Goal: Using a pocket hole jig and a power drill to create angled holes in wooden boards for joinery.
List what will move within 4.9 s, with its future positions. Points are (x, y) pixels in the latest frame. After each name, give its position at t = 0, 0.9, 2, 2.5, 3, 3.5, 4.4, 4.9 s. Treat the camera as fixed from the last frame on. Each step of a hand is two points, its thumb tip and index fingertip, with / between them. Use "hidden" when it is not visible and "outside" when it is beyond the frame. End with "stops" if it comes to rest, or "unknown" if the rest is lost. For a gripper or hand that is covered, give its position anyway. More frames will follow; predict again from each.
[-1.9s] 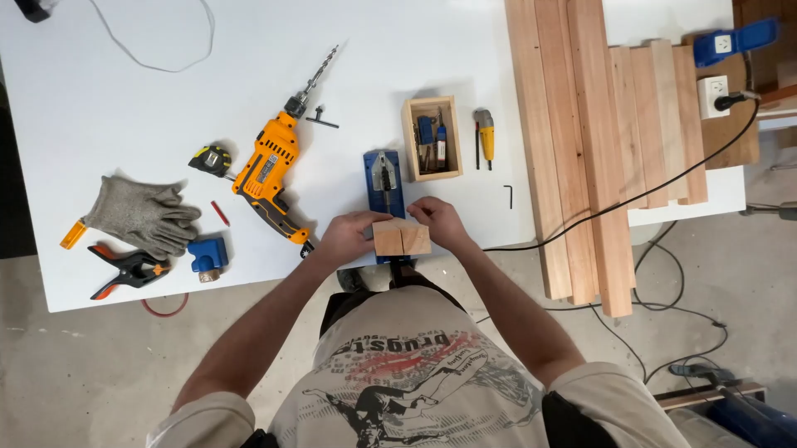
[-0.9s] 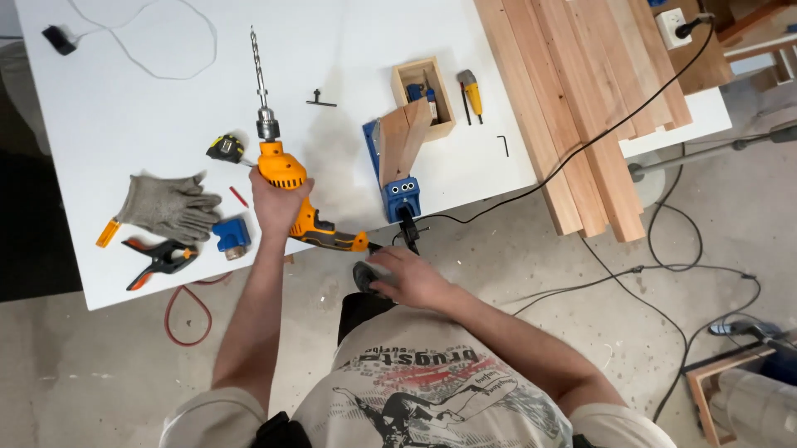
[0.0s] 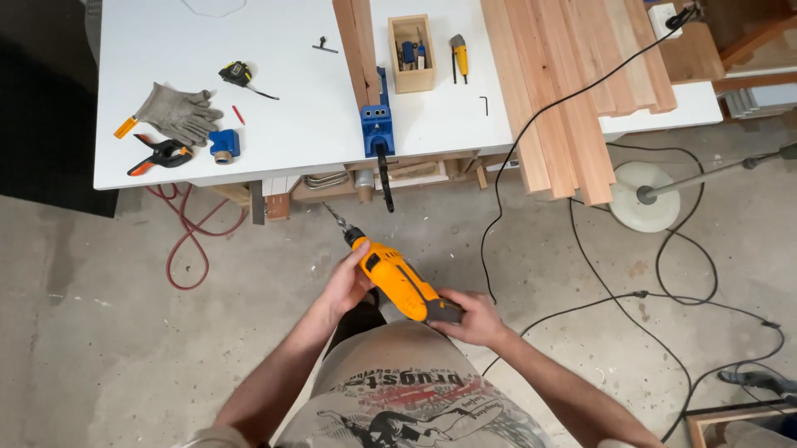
orange corded power drill: (396, 280) (404, 132) (382, 63) (359, 37) (361, 50) (364, 52) (371, 57) (374, 62)
angle-cut wooden board with a dark crack: (357, 47) (357, 47) (357, 47) (357, 47) (371, 31) (373, 33) (379, 38) (374, 32)
left hand: (371, 243)/(379, 247) (382, 121)/(421, 120) (369, 79)/(403, 71) (355, 63)/(351, 84) (375, 20)/(375, 4) (381, 25)/(378, 9) (385, 32)/(380, 9) (379, 26)/(379, 5)
right hand: (431, 325)/(435, 294) (457, 195)/(479, 205) (440, 113)/(463, 118) (424, 85)/(442, 88) (424, 94)/(446, 99) (428, 97)/(449, 98) (429, 107)/(448, 106) (430, 110)/(450, 106)

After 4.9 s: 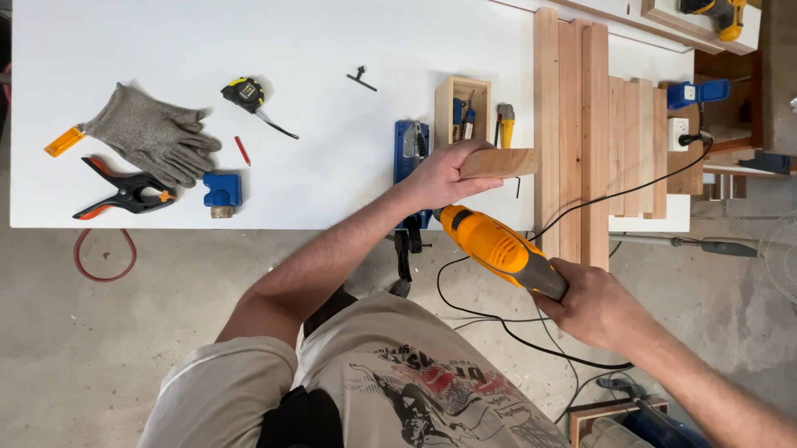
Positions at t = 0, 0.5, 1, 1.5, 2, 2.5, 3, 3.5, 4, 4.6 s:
orange corded power drill: (493, 246) (492, 245) (508, 255) (494, 245) (490, 248) (488, 242) (524, 269) (544, 328) (558, 345) (574, 272)
left hand: (493, 185)/(496, 158) (495, 186)/(497, 156) (498, 184)/(494, 157) (500, 185)/(497, 159) (499, 187)/(500, 162) (498, 187)/(496, 154) (492, 181)/(490, 159) (394, 215)/(393, 239) (560, 336)/(567, 326) (612, 285)/(588, 259)
right hand: (534, 302)/(552, 300) (532, 298)/(549, 297) (560, 317)/(572, 313) (539, 296)/(543, 292) (539, 296)/(546, 288) (533, 289)/(545, 282) (594, 339)/(591, 321) (581, 390)/(580, 395) (569, 396)/(557, 372) (562, 288)/(609, 264)

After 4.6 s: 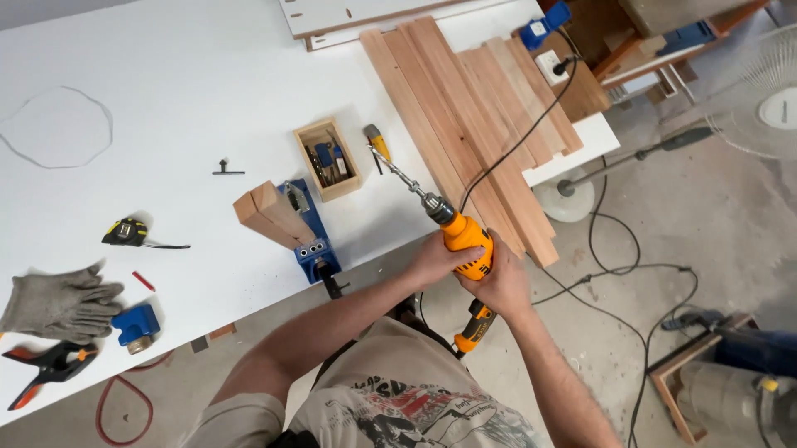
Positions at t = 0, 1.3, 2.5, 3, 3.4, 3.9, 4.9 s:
orange corded power drill: (471, 249) (441, 107) (443, 117) stops
angle-cut wooden board with a dark crack: (273, 217) (273, 217) (277, 212) (252, 220) (78, 304) (296, 378) (394, 434)
left hand: (484, 250)/(469, 233) (372, 234)/(371, 255) (303, 240)/(293, 225) (290, 240)/(278, 222) (114, 294)/(98, 289) (269, 377)/(286, 364) (396, 411)/(361, 393)
right hand: (457, 272)/(488, 228) (432, 120)/(455, 92) (301, 207)/(288, 189) (281, 169)/(291, 151) (376, 250)/(372, 248) (312, 367)/(324, 359) (405, 432)/(402, 424)

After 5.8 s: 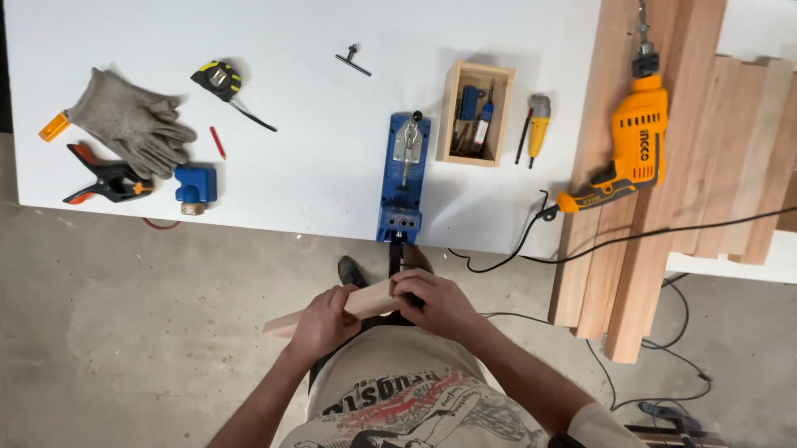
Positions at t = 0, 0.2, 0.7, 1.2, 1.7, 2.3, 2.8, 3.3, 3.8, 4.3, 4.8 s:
angle-cut wooden board with a dark crack: (339, 307) (344, 292) (343, 297) (333, 296) (336, 292) (314, 303) (308, 386) (288, 410) (302, 347) (247, 392) (318, 439)
left hand: (360, 321)/(355, 289) (364, 311)/(364, 279) (357, 312)/(350, 277) (349, 311)/(338, 274) (341, 316)/(324, 280) (315, 343)/(298, 298) (316, 386)/(310, 337) (322, 375)/(323, 342) (334, 372)/(325, 321) (332, 390)/(334, 351) outside/(319, 370)
right hand: (395, 296)/(397, 291) (409, 272)/(411, 269) (393, 201)/(425, 218) (368, 191)/(383, 192) (429, 204)/(446, 224) (453, 246)/(450, 251) (317, 422)/(319, 412) outside outside/(416, 439) outside (342, 430)/(339, 378)

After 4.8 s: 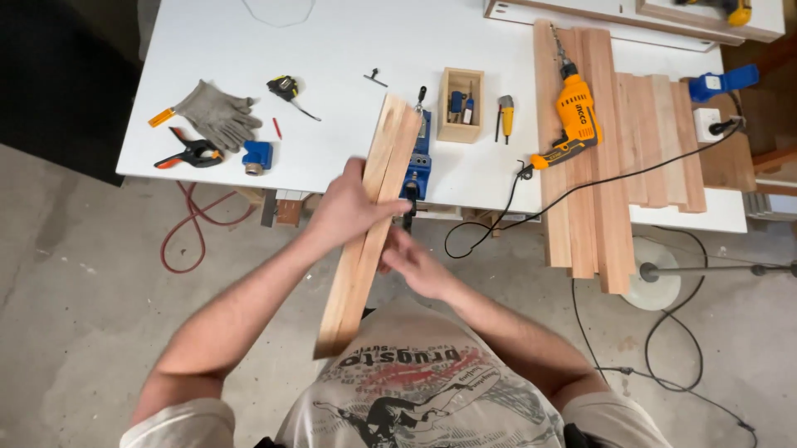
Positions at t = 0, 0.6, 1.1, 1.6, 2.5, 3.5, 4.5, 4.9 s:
angle-cut wooden board with a dark crack: (370, 224) (395, 202) (393, 216) (390, 139) (396, 205) (365, 287) (367, 281) (328, 280)
left hand: (413, 210)/(371, 174) (389, 107)/(389, 105) (390, 110)/(393, 116) (387, 111)/(388, 93) (411, 189)/(392, 152) (433, 286)/(378, 223) (431, 273)/(377, 214) (418, 254)/(366, 198)
right hand: (383, 251)/(378, 228) (392, 249)/(383, 226) (404, 252)/(384, 222) (375, 241)/(374, 205) (452, 184)/(462, 174) (480, 183)/(452, 175) (480, 174)/(452, 168) (489, 169)/(470, 158)

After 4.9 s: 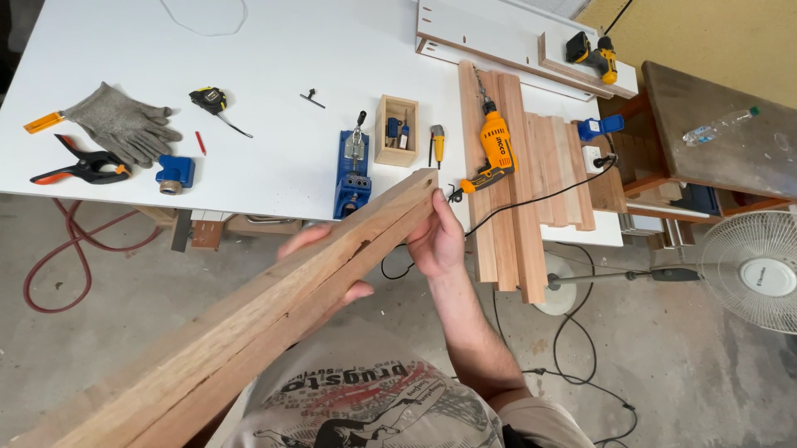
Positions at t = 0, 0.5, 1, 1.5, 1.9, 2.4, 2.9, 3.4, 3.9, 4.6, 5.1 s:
angle-cut wooden board with a dark crack: (280, 305) (325, 307) (325, 311) (320, 320) (325, 325) (313, 324) (304, 326) (312, 326) (323, 328) (310, 232) (211, 228)
left hand: (379, 274)/(329, 219) (386, 296)/(337, 240) (376, 298)/(339, 242) (378, 302)/(335, 246) (353, 291)/(353, 250) (375, 301)/(332, 248) (371, 300)/(321, 246) (352, 298)/(340, 248) (349, 287)/(348, 250) (286, 227)/(288, 230) (270, 233)/(245, 212)
right hand: (437, 191)/(419, 180) (426, 196)/(419, 180) (423, 202)/(421, 190) (422, 211)/(415, 194) (415, 215)/(408, 199) (415, 218)/(411, 201) (414, 220)/(411, 206) (412, 222)/(409, 208) (403, 223)/(398, 204) (359, 277)/(386, 221) (393, 228)/(390, 209)

